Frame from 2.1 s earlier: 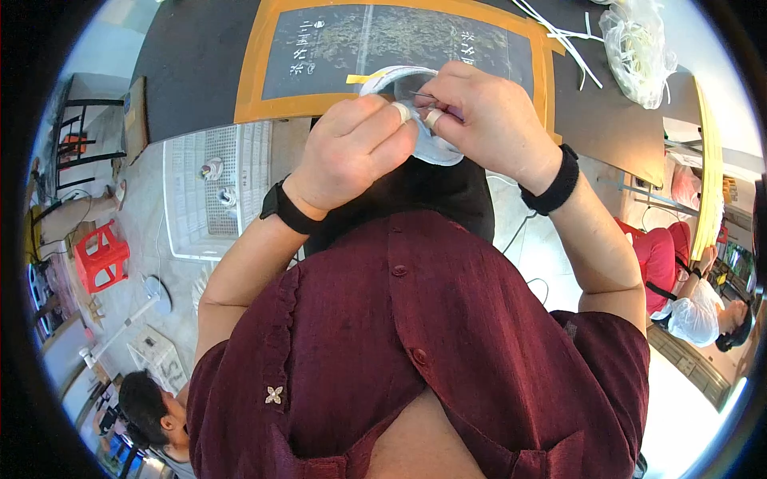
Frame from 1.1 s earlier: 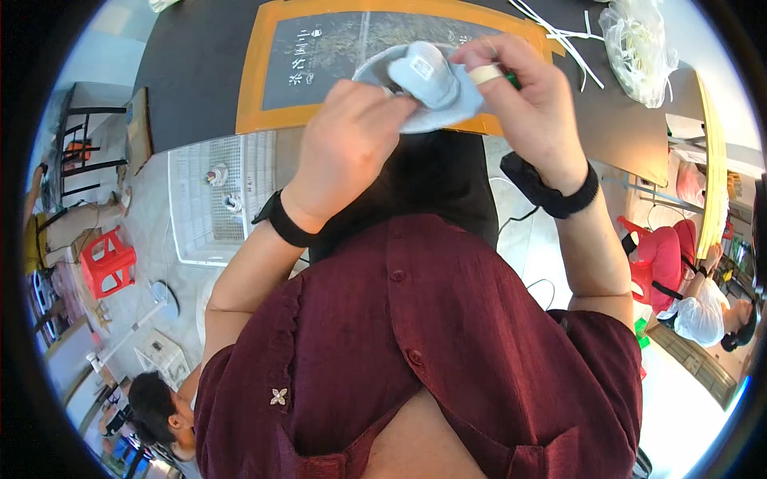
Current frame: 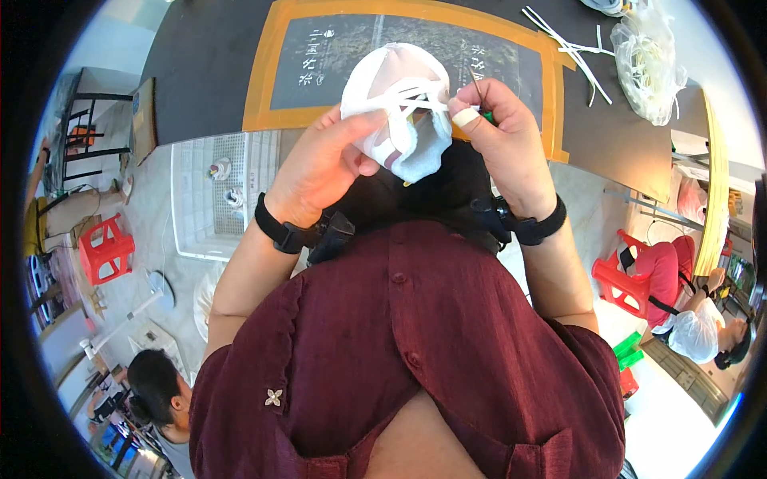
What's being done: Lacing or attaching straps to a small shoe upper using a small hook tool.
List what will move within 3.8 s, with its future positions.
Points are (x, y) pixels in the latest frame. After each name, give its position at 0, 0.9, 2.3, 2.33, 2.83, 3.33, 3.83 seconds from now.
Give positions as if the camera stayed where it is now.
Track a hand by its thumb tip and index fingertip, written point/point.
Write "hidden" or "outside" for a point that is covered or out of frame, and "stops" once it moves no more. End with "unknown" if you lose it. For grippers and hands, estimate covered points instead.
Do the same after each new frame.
white and mauve shoe upper: (395, 110) (387, 48) (379, 112) (379, 113) (370, 108) (367, 105) (361, 104)
green-handled hook tool: (487, 113) (446, 106) (452, 106) (451, 106) (447, 114) (419, 121) (405, 116)
white shoelace: (419, 101) (467, 33) (406, 118) stops
left hand: (376, 114)/(393, 105) (315, 161)/(358, 40) (384, 115)/(388, 86) (384, 114)/(388, 85) (392, 122)/(388, 88) (389, 117)/(384, 83) (381, 112)/(379, 85)
right hand: (453, 108)/(455, 100) (451, 41)/(428, 18) (416, 116)/(417, 110) (416, 116)/(417, 111) (412, 121)/(412, 115) (433, 129)/(435, 121) (433, 143)/(425, 128)

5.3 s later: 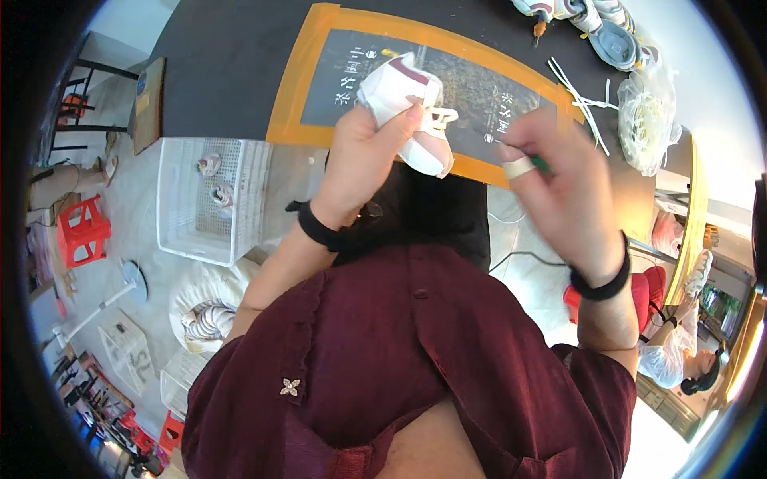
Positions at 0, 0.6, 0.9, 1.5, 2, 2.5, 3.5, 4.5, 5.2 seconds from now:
white and mauve shoe upper: (407, 110) (447, 135) (417, 144) (410, 140) (421, 147) (471, 82) (474, 129) (465, 124) (456, 114)
green-handled hook tool: (532, 159) (507, 137) (483, 110) (481, 107) (486, 208) (489, 100) hidden hidden hidden
white shoelace: (439, 119) (477, 137) (446, 149) (437, 150) (428, 148) hidden hidden hidden hidden
left hand: (420, 112)/(426, 99) (453, 139)/(453, 99) (418, 140)/(422, 101) (401, 138)/(407, 104) (357, 114)/(408, 83) (469, 151)/(478, 132) (465, 116)/(474, 112) (467, 101)/(464, 94) (468, 89)/(460, 79)
right hand: (499, 146)/(507, 136) (478, 147)/(477, 134) (465, 127)/(464, 109) (463, 114)/(457, 103) (434, 222)/(469, 171) (492, 121)/(490, 104) (450, 164)/(452, 151) (476, 152)/(475, 142) (471, 146)/(468, 113)

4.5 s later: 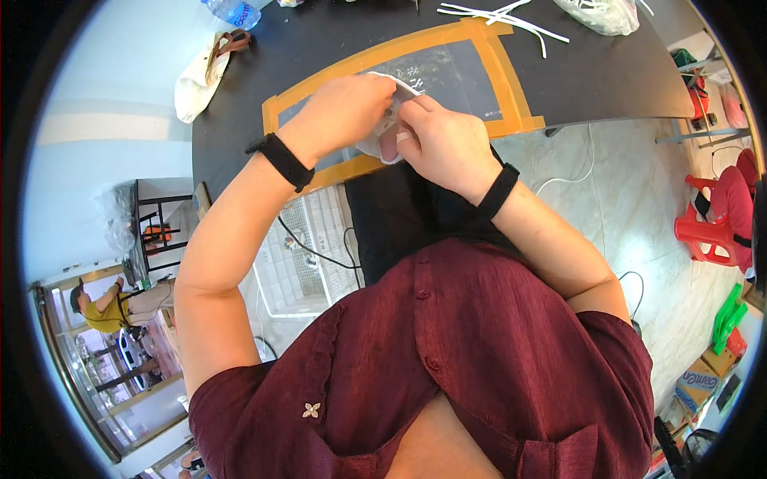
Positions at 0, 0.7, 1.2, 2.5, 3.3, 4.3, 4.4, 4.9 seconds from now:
white and mauve shoe upper: (389, 120) (385, 116) (386, 114) (386, 116) (379, 115) (372, 109) (371, 110) (380, 112)
left hand: (382, 102)/(378, 98) (381, 92)/(373, 89) (381, 92)/(378, 87) (386, 94)/(371, 93) (372, 92)/(360, 97) (344, 108)/(357, 95) (345, 107)/(358, 94) (363, 111)/(359, 101)
right hand: (409, 135)/(406, 128) (407, 133)/(394, 108) (408, 132)/(396, 111) (408, 132)/(399, 113) (402, 130)/(393, 113) (385, 133)/(393, 106) (386, 132)/(394, 105) (409, 142)/(401, 137)

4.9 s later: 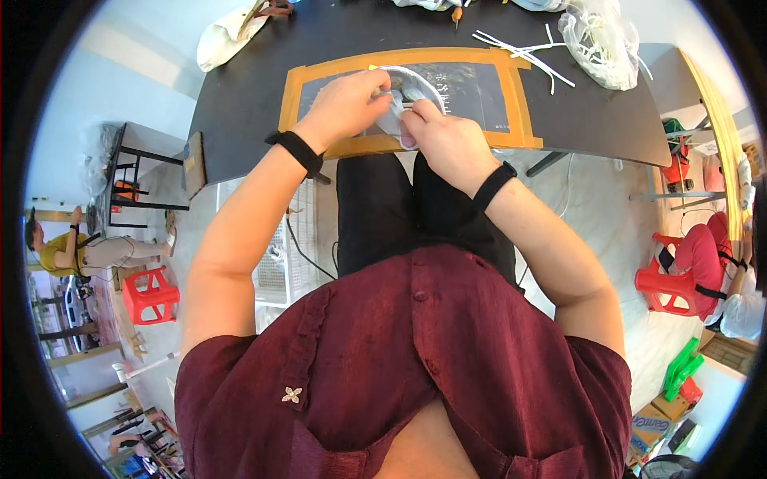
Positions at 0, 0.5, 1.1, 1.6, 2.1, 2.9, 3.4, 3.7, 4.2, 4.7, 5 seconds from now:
green-handled hook tool: (407, 107) (407, 104) hidden hidden hidden hidden hidden hidden (395, 119) hidden hidden
right hand: (422, 136)/(417, 130) (420, 137)/(418, 126) (413, 132)/(406, 111) (408, 131)/(405, 110) (406, 130)/(404, 110) (406, 133)/(403, 111) (404, 128)/(409, 109) (403, 125)/(403, 104) (404, 127)/(408, 109) (409, 129)/(402, 107) (405, 126)/(403, 102)

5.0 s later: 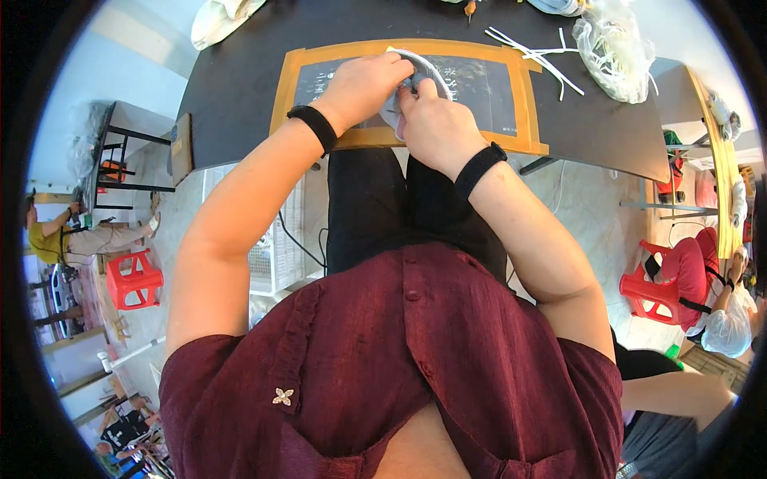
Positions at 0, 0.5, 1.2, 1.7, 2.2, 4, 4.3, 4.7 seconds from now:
left hand: (399, 82)/(402, 76) (398, 76)/(403, 67) (403, 74)/(406, 71) (401, 65)/(403, 61) (403, 65)/(402, 63) (394, 80)/(403, 75) (398, 80)/(402, 75) (403, 78)/(406, 72)

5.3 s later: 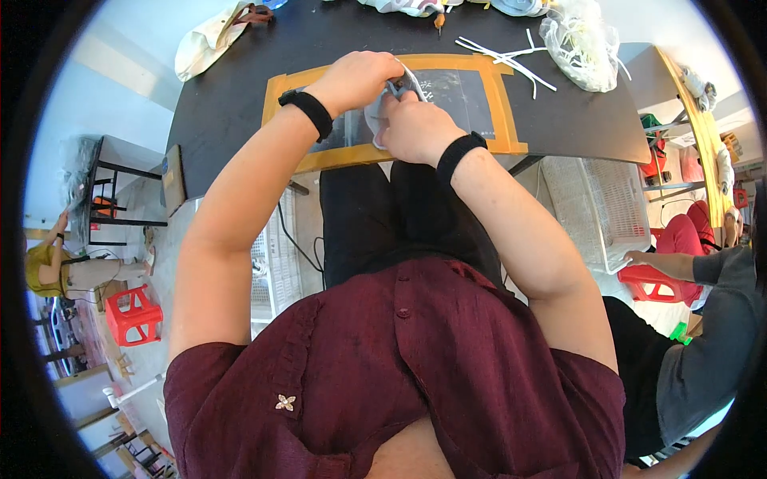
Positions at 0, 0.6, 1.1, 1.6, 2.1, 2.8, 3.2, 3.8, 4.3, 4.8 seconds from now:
white and mauve shoe upper: (391, 103) (387, 104) (387, 104) (387, 100) (375, 141) (342, 195) (279, 215) (226, 243) (222, 265) (222, 265)
green-handled hook tool: (381, 119) (382, 119) (400, 123) (431, 131) (492, 151) hidden hidden hidden hidden hidden
left hand: (382, 79)/(393, 74) (384, 81)/(391, 76) (382, 83)/(387, 77) (365, 94)/(379, 89) (331, 135)/(342, 138) (352, 160)/(360, 155) (340, 226)/(307, 184) (227, 248)/(228, 246) (348, 159)/(344, 134) (368, 143)/(358, 127)
right hand: (384, 132)/(394, 106) (385, 132)/(394, 100) (385, 135)/(392, 101) (395, 136)/(392, 107) (438, 206)/(419, 92) (402, 154)/(396, 169) (339, 167)/(326, 177) (367, 165)/(357, 168) outside outside

